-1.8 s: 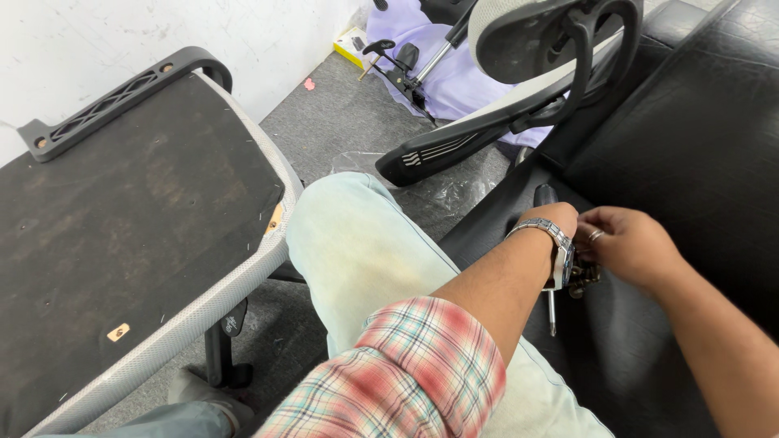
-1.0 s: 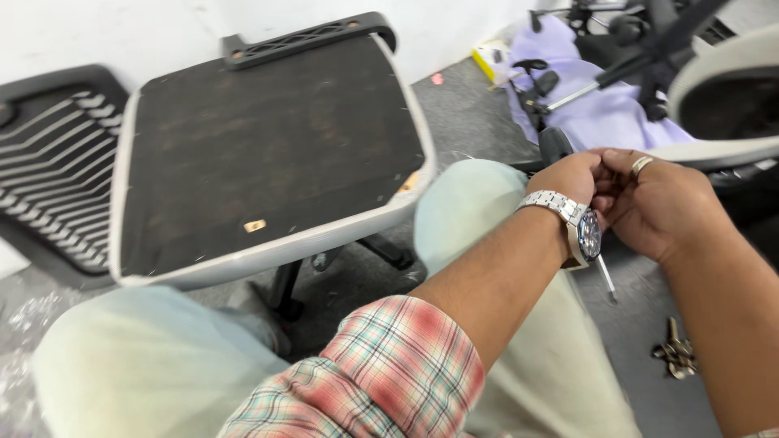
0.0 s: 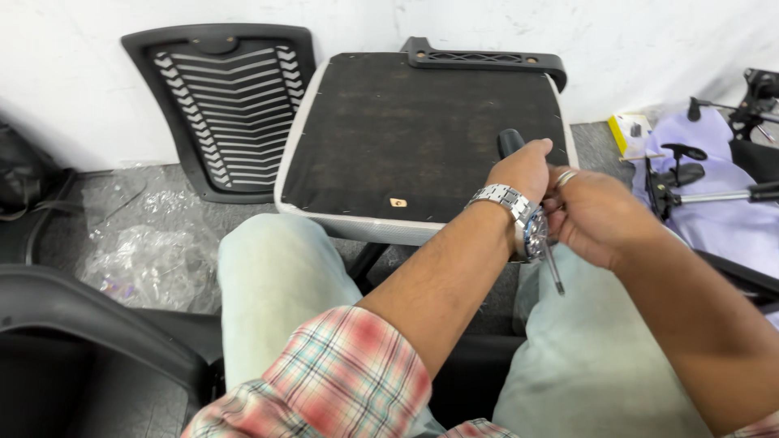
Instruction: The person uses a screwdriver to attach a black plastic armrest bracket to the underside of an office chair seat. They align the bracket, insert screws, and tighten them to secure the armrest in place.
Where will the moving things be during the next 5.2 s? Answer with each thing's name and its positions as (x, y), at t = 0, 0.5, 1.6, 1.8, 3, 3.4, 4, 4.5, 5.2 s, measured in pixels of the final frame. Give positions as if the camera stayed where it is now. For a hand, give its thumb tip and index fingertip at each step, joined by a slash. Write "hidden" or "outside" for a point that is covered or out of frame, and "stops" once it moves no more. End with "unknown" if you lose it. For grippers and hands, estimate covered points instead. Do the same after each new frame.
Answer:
black-handled screwdriver: (531, 207) (461, 215) (122, 353) (119, 360) (19, 408) (33, 397) (251, 357) hidden hidden
black plastic loop armrest: (85, 310) (85, 310) (85, 310) (85, 310) (74, 381) (68, 274) (154, 216) (215, 187) (338, 142)
left hand: (548, 136)/(563, 171) (462, 163)/(473, 195) (125, 297)/(158, 332) (109, 310)/(135, 346) (19, 320)/(31, 361) (41, 311)/(72, 342) (247, 383)/(246, 380) (304, 337)/(300, 340) (281, 343)/(280, 343)
right hand: (545, 176)/(537, 184) (461, 188)/(445, 208) (165, 284)/(175, 284) (142, 301)/(172, 277) (162, 294)/(165, 289) (171, 220)/(169, 217) (255, 135)/(271, 124) (330, 120)/(346, 103) (463, 89)/(486, 84)

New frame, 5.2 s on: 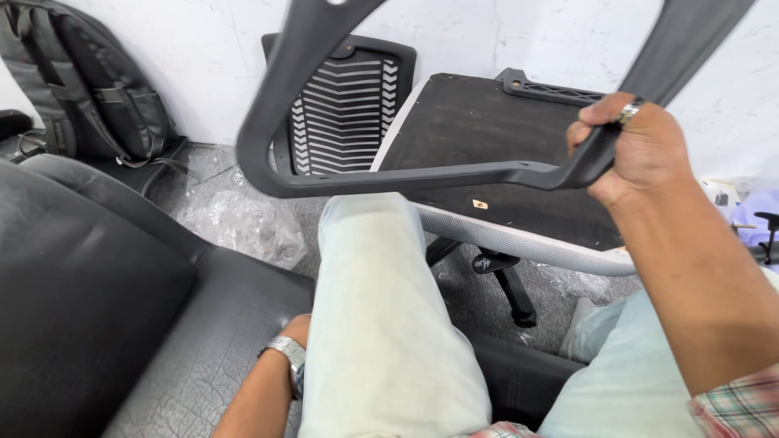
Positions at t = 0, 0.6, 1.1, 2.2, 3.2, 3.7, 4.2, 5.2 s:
black-handled screwdriver: hidden (291, 153) (370, 131) (438, 187) (463, 137) (575, 119) (718, 152) (535, 270)
black plastic loop armrest: (456, 140) (560, 149) (595, 160) (602, 221) (598, 214) (633, 236) (681, 257) (608, 248)
left hand: (336, 322)/(332, 323) (325, 142)/(321, 173) (413, 69)/(404, 117) (466, 190)/(447, 208) (517, 147)/(504, 154) (623, 165)/(597, 154) (744, 234)/(688, 190) (586, 261)/(572, 276)
right hand: (591, 109)/(616, 108) (673, 162)/(692, 164) (699, 198)/(711, 190) (693, 251)/(708, 253) (635, 291)/(627, 317) (575, 321)/(607, 322) (570, 251)/(577, 252) (638, 229)/(617, 242)

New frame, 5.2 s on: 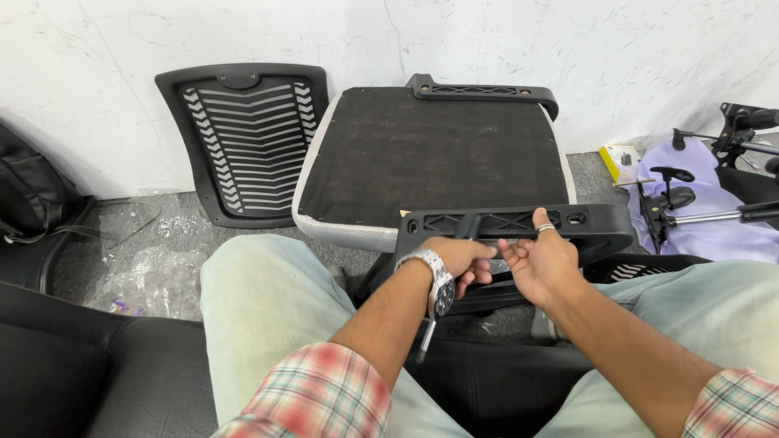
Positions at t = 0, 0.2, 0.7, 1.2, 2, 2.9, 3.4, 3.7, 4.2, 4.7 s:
black-handled screwdriver: (453, 268) (438, 268) (425, 258) (421, 253) (389, 223) (386, 216) stops
black plastic loop armrest: (505, 237) (498, 232) (490, 232) (483, 236) stops
left hand: (495, 250)/(487, 267) (464, 229)/(466, 245) (441, 214)/(443, 226) (440, 236)/(438, 247) (411, 259)/(381, 242) (406, 248)/(376, 236) (404, 251)/(377, 239) (402, 251)/(376, 238) stops
right hand: (539, 208)/(525, 223) (540, 211)/(525, 222) (527, 210)/(512, 233) (520, 224)/(513, 241) (566, 263)/(582, 231) (569, 269)/(582, 248) (570, 275)/(581, 254) (569, 267)/(584, 237) (569, 269)/(579, 239) (567, 269)/(575, 240)

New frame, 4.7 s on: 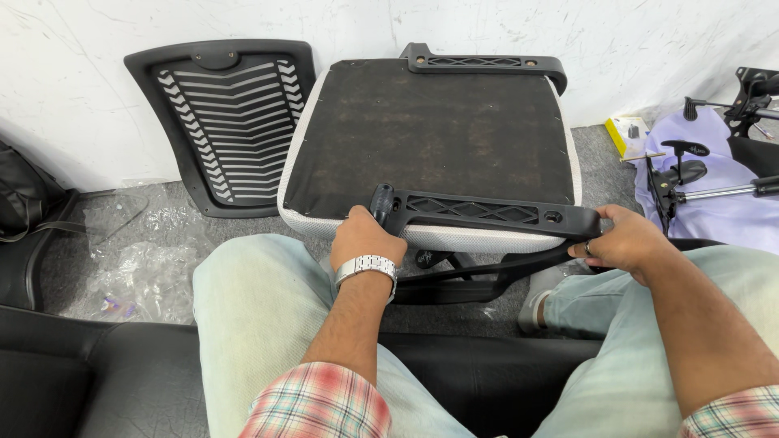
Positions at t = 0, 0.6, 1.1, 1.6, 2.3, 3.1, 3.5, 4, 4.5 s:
black-handled screwdriver: (380, 207) (387, 211) (393, 210) stops
left hand: (395, 243)/(370, 229) (397, 244)/(371, 228) (401, 237)/(376, 228) (398, 237)/(379, 224) (401, 239)/(379, 226) (399, 239)/(378, 225) (400, 239)/(380, 226) (400, 239)/(380, 226) (412, 243)/(377, 227)
right hand: (573, 255)/(582, 224) (628, 211)/(622, 201) (583, 199)/(573, 207) (554, 205)/(554, 214) (547, 217)/(566, 225) (553, 219)/(566, 219) (550, 220)/(562, 221) (554, 219)/(563, 221) (559, 210)/(570, 220)

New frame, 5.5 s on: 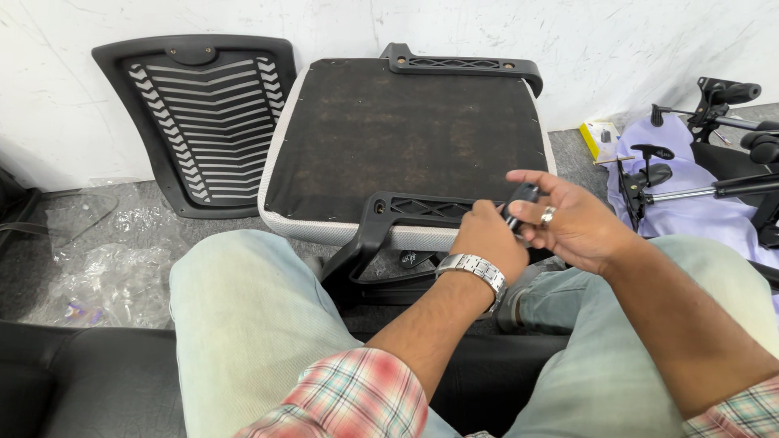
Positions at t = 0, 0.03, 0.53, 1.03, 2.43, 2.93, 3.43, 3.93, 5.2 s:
black-handled screwdriver: (516, 209) (521, 210) (627, 150) (606, 140) (590, 147) (581, 147) (573, 146) (589, 149) (589, 146)
left hand: (522, 239)/(493, 214) (526, 239)/(495, 214) (487, 260)/(503, 198) (485, 244)/(495, 198) (472, 229)/(491, 188) (472, 228)/(491, 188) (474, 227)/(491, 188) (476, 224)/(490, 186) (472, 229)/(488, 187)
right hand: (521, 202)/(510, 180) (523, 201)/(514, 176) (658, 119)/(695, 98) (618, 116)/(655, 81) (597, 136)/(626, 97) (571, 138)/(615, 95) (577, 130)/(598, 94) (595, 123)/(630, 98) (595, 117)/(645, 101)

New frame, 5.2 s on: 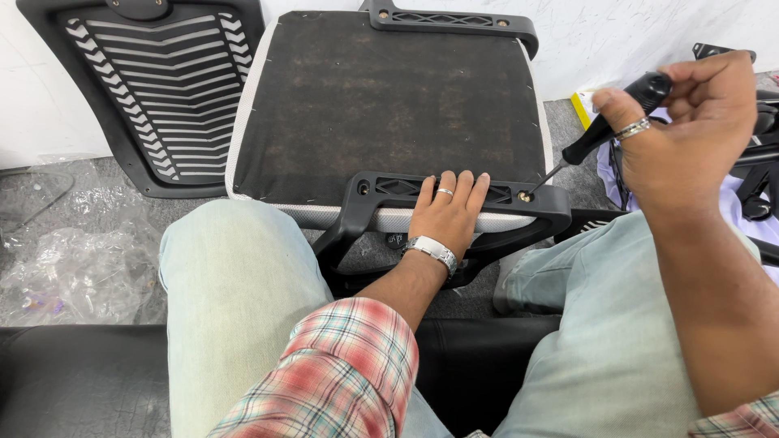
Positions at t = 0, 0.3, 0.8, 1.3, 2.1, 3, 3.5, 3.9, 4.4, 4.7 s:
right hand: (608, 95)/(667, 79) (638, 87)/(639, 72) (613, 97)/(641, 67) (636, 97)/(670, 83) (630, 100)/(659, 80) (637, 105)/(657, 68) (622, 106)/(667, 77) (619, 118)/(648, 61) (604, 118)/(652, 72) (602, 116)/(657, 71)

